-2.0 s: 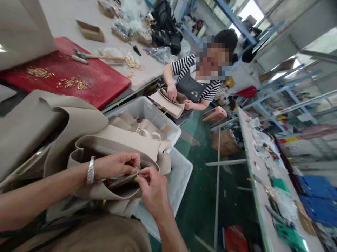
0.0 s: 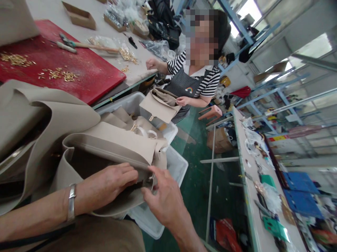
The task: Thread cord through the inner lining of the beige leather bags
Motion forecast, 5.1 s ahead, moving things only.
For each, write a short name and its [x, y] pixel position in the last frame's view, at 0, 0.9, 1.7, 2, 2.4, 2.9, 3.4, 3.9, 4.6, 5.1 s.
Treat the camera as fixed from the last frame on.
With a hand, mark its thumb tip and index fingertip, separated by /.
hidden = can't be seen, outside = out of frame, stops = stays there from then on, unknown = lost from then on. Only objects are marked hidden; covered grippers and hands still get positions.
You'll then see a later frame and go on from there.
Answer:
beige leather bag: [108, 168] [105, 166] [106, 165] [106, 163] [100, 162] [105, 167] [107, 163] [108, 162] [105, 161] [108, 161]
left hand: [131, 177]/[130, 189] [133, 184]/[133, 196] [141, 178]/[142, 181] [137, 179]/[141, 182] [136, 176]/[136, 180] [134, 183]/[139, 184] [138, 173]/[143, 178] [137, 172]/[141, 177] [129, 174]/[130, 184] [135, 177]/[133, 189]
right hand: [146, 190]/[146, 168] [153, 185]/[147, 169] [142, 184]/[138, 171] [145, 184]/[144, 174] [154, 178]/[151, 178] [147, 183]/[138, 178] [144, 188]/[139, 172] [150, 177]/[147, 178] [143, 174]/[140, 173] [142, 176]/[137, 174]

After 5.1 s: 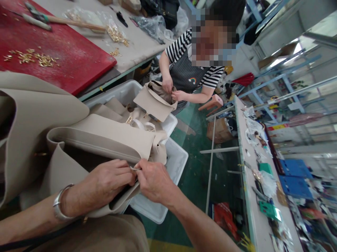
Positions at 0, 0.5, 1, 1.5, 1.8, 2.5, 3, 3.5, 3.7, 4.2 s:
left hand: [130, 175]/[129, 188] [120, 171]/[126, 175] [125, 173]/[127, 177] [129, 173]/[126, 174] [125, 173]/[124, 177] [124, 176]/[130, 183] [133, 174]/[133, 177] unknown
right hand: [138, 172]/[134, 170] [135, 174]/[131, 174] [134, 174]/[132, 170] [133, 177]/[132, 174] [132, 176]/[132, 172] [139, 170]/[137, 173] [141, 169]/[138, 171] stops

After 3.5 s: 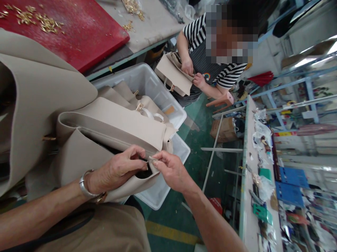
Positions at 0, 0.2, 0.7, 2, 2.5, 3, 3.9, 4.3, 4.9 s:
right hand: [152, 163]/[149, 163] [152, 163]/[149, 164] [151, 163]/[148, 163] [151, 161]/[147, 161] [151, 161]/[147, 161] [150, 161]/[148, 162] [152, 162]/[149, 166] [154, 164]/[148, 167] [158, 168]/[149, 166]

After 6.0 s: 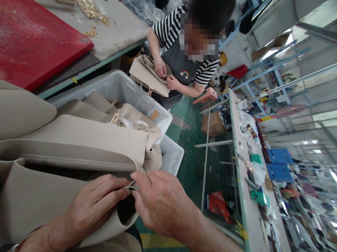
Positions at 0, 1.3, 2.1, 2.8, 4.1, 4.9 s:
beige leather bag: [71, 175] [74, 174] [73, 173] [76, 174] [76, 183] [74, 181]
left hand: [118, 191]/[126, 195] [113, 187]/[124, 188] [114, 185]/[123, 186] [122, 185]/[126, 193] [125, 188]/[129, 198] [119, 190]/[121, 199]
right hand: [136, 193]/[131, 180] [134, 178]/[131, 181] [127, 181]/[130, 184] [129, 198]/[131, 190] [135, 197]/[132, 199] [129, 199]/[129, 198]

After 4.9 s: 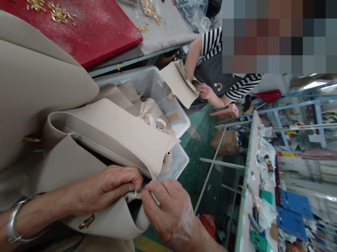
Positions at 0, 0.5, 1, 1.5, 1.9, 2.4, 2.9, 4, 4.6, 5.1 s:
beige leather bag: [101, 162] [103, 162] [102, 162] [107, 162] [103, 165] [98, 165] [101, 163] [105, 166] [106, 168] [108, 168]
left hand: [137, 186]/[135, 196] [140, 190]/[136, 201] [141, 196]/[133, 202] [145, 195]/[137, 195] [142, 191]/[137, 199] [138, 196]/[139, 201] [138, 194]/[144, 194] [142, 195]/[136, 201] [145, 200]/[137, 202] unknown
right hand: [147, 202]/[142, 198] [147, 213]/[140, 206] [143, 218]/[137, 213] [147, 207]/[140, 203] [150, 204]/[144, 201] [149, 203]/[143, 197] [151, 203]/[144, 197] [145, 213]/[139, 214] [143, 206]/[142, 211] [149, 209]/[141, 208]

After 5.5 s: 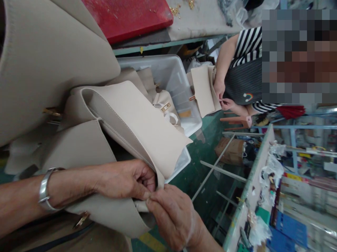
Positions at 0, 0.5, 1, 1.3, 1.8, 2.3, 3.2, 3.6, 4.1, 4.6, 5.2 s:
beige leather bag: [118, 154] [112, 152] [112, 151] [111, 153] [115, 158] [91, 186] [77, 185] [81, 176] [83, 177] [92, 173] [90, 175]
right hand: [157, 213]/[146, 207] [162, 210]/[150, 204] [162, 207]/[150, 195] [158, 206]/[149, 201] [151, 219]/[142, 219] outside [114, 233]/[117, 234] [116, 214]/[118, 221] [113, 226]/[107, 226] [113, 235]/[106, 230] outside/[96, 243]

